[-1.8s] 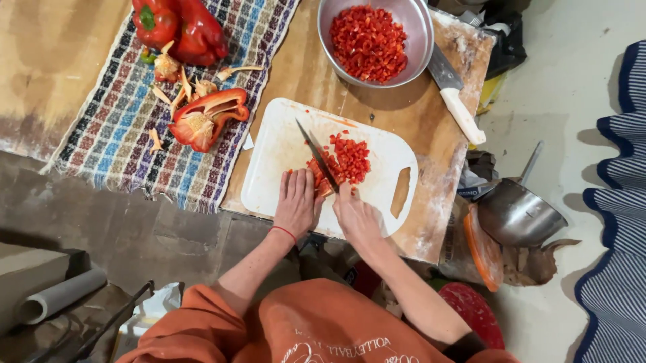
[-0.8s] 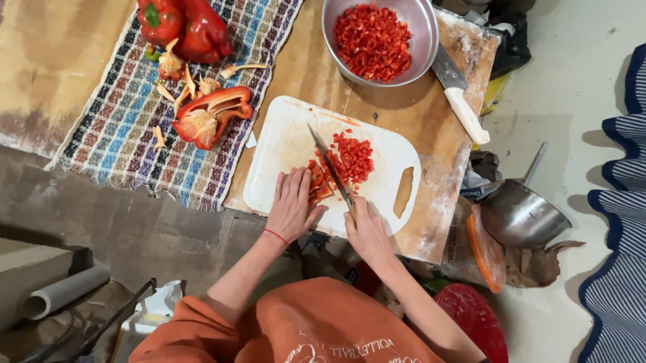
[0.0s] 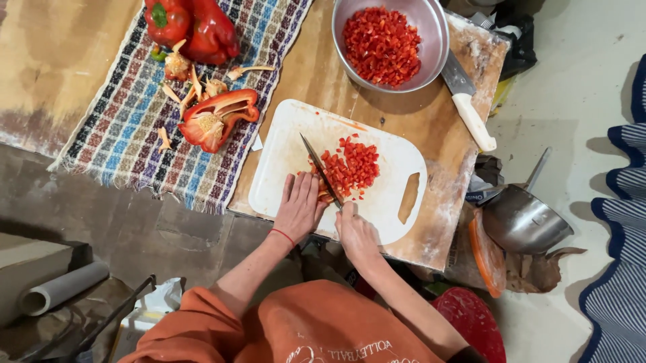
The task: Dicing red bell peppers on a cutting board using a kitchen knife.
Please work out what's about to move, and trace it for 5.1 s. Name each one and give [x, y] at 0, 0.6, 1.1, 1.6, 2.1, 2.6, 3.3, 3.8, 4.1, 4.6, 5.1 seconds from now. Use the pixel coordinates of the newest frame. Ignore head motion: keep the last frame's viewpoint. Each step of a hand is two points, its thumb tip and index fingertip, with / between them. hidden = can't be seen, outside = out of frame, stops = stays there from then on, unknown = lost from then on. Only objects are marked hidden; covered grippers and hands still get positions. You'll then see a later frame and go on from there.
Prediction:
small dark-bladed kitchen knife: [323, 173] [326, 182] [322, 174] [335, 173] [337, 174] [324, 182] [316, 171] [318, 180] [319, 181] [315, 169] [314, 179]
left hand: [326, 203]/[314, 175] [325, 206]/[318, 180] [324, 205]/[319, 184] [318, 175]/[305, 168] [311, 173]/[314, 169] [321, 209]/[313, 177] [319, 208]/[314, 182] [317, 205]/[312, 187] [317, 205]/[314, 191] stops
right hand: [337, 213]/[349, 213] [342, 225]/[353, 223] [337, 213]/[349, 213] [351, 213]/[362, 209] [353, 216]/[364, 215] [339, 225]/[350, 223] [329, 212]/[341, 207] [333, 223]/[344, 221] [331, 220]/[343, 220] [328, 208]/[339, 203] [330, 220]/[341, 217]

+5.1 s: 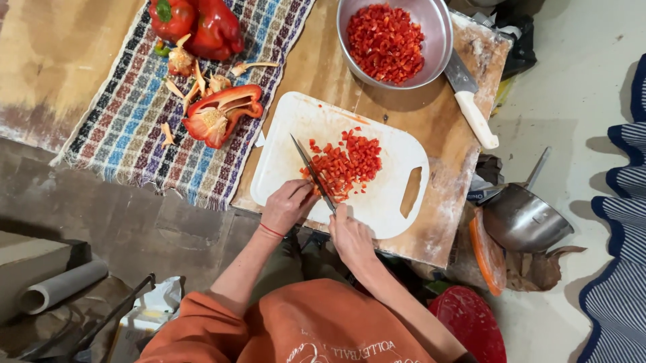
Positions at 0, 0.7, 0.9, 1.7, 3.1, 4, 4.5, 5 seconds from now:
small dark-bladed kitchen knife: [316, 176] [314, 181] [313, 181] [311, 182] [309, 183] [346, 187] [355, 184] [372, 188]
left hand: [317, 197]/[312, 187] [312, 200]/[307, 191] [311, 199]/[309, 192] [310, 198]/[307, 194] [307, 198]/[303, 195] [319, 206]/[319, 196] [332, 201]/[336, 190] [333, 199]/[332, 190]
right hand: [331, 217]/[342, 215] [331, 223]/[342, 220] [329, 222]/[340, 220] [330, 222]/[342, 219] [331, 222]/[342, 217] [370, 223]/[381, 220] [377, 224]/[387, 220] [393, 228]/[403, 224]

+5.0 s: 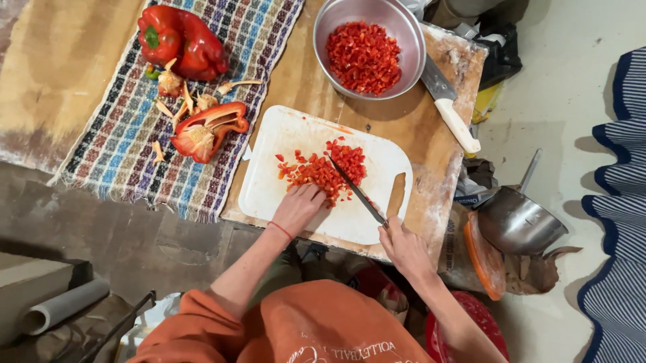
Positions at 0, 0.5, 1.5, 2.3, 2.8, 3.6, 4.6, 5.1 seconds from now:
small dark-bladed kitchen knife: [358, 193] [365, 195] [309, 197] [308, 192] [306, 188] [301, 186] [297, 189] [328, 179]
left hand: [321, 205]/[320, 196] [331, 191]/[327, 184] [278, 198]/[276, 192] [288, 196]/[286, 192] [289, 201]/[292, 192] [294, 201]/[291, 192] [294, 200]/[293, 197] [292, 179]/[299, 160]
right hand: [380, 231]/[390, 227] [385, 232]/[398, 229] [339, 223]/[351, 217] [333, 220]/[343, 217] [330, 219]/[341, 215] [327, 220]/[339, 216] [320, 222]/[331, 218] [348, 215]/[361, 213]

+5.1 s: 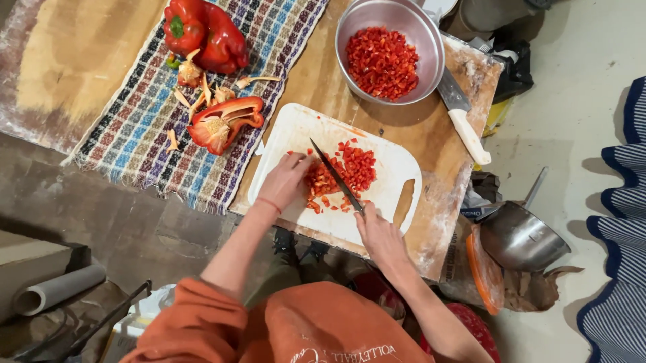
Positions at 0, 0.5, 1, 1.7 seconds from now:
left hand: [302, 177]/[311, 158] [298, 193]/[308, 174] [282, 189]/[295, 168] [289, 194]/[305, 166]
right hand: [357, 216]/[369, 216] [357, 218]/[369, 216] [348, 201]/[361, 192] [355, 202]/[373, 197]

